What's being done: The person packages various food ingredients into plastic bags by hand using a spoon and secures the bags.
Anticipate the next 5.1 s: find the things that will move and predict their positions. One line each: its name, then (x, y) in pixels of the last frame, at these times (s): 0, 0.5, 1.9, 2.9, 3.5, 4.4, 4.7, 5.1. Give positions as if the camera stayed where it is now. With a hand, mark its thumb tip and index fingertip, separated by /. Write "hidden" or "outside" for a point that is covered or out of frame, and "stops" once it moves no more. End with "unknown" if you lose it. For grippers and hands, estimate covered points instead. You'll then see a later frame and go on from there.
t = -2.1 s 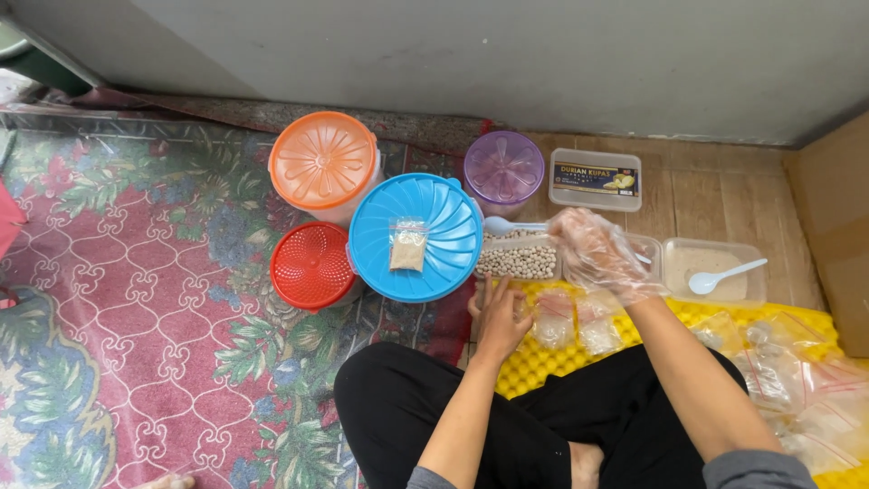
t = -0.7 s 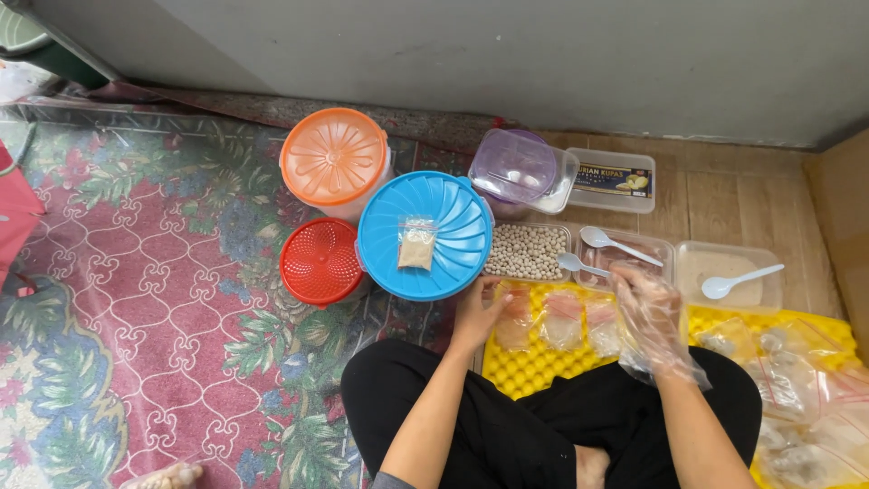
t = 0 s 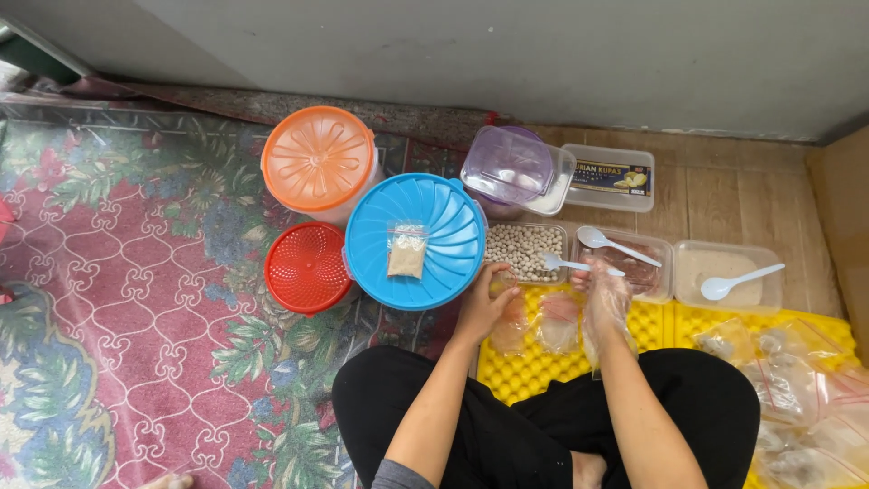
white plastic spoon: (577, 265) (582, 266) (583, 267) (559, 269) (567, 267) (539, 282) (544, 278) (596, 261)
left hand: (520, 290)/(510, 264) (519, 290)/(508, 263) (523, 295)/(510, 266) (521, 290)/(504, 260) (524, 302)/(511, 272) (524, 296)/(509, 265) (523, 293)/(505, 262) (535, 301)/(519, 268)
right hand: (598, 265)/(587, 259) (607, 261)/(596, 259) (602, 267)/(593, 261) (569, 264)/(562, 265) (581, 262)/(574, 262) (547, 275)/(541, 279) (561, 270)/(551, 269) (628, 261)/(618, 259)

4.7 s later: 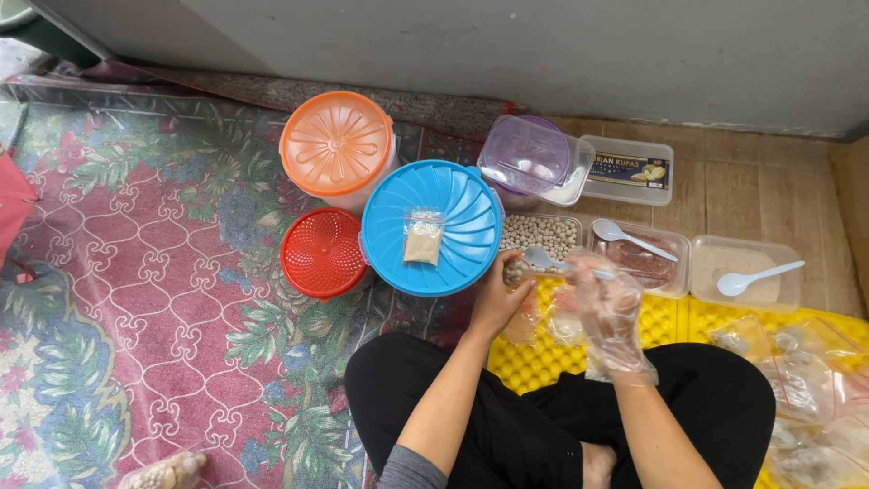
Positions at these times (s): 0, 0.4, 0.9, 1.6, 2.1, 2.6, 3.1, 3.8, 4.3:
white plastic spoon: (562, 266) (613, 252) (583, 241) (558, 157) (554, 151) (596, 240) (553, 234) stops
clear rectangular container lid: (536, 160) (536, 160) (536, 160) (536, 162) (542, 163) (585, 241) (540, 244) stops
small clear zip bag: (516, 273) (528, 278) (522, 281) (524, 282) (523, 284) (538, 311) (539, 316) (539, 314) (560, 335)
left hand: (538, 284)/(520, 252) (549, 292)/(534, 259) (544, 293)/(533, 267) (544, 296)/(534, 270) (543, 296)/(534, 270) (553, 331)/(549, 305) (553, 336)/(550, 311) (551, 334)/(550, 307) (571, 347)/(569, 317)
right hand: (579, 259)/(569, 258) (646, 253)/(635, 251) (612, 241)/(603, 236) (591, 182)/(598, 181) (578, 191)/(575, 190) (625, 279)/(627, 275) (572, 261)/(574, 260) (622, 298)/(633, 284) (577, 360)/(587, 338)

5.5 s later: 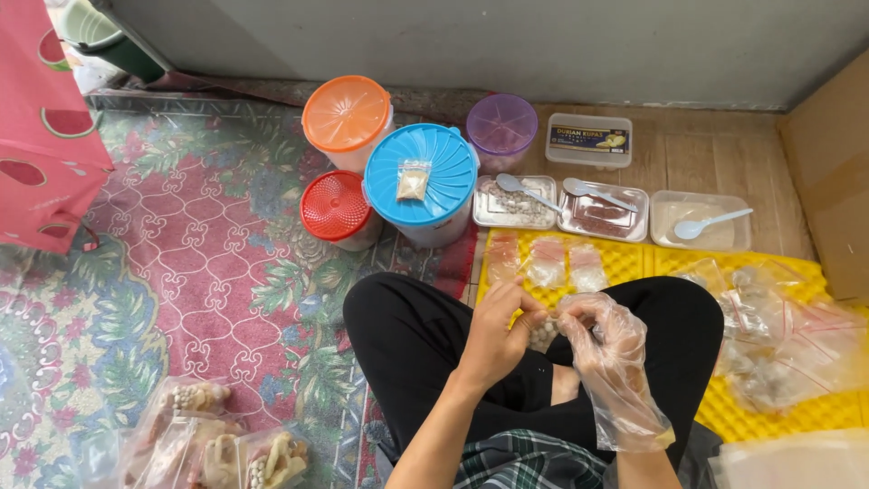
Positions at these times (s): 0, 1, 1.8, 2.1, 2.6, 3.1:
small clear zip bag: (543, 333) (566, 334) (575, 327) (570, 330) (568, 339) (569, 342)
left hand: (541, 309)/(535, 319) (563, 311)/(560, 315) (561, 311)/(564, 317) (563, 314)/(563, 316) (568, 321)/(565, 324) (571, 326)/(564, 324)
right hand: (565, 316)/(563, 319) (575, 314)/(575, 314) (593, 314)/(589, 320) (582, 322)/(580, 324) (575, 327)/(576, 330) (571, 329)/(575, 335)

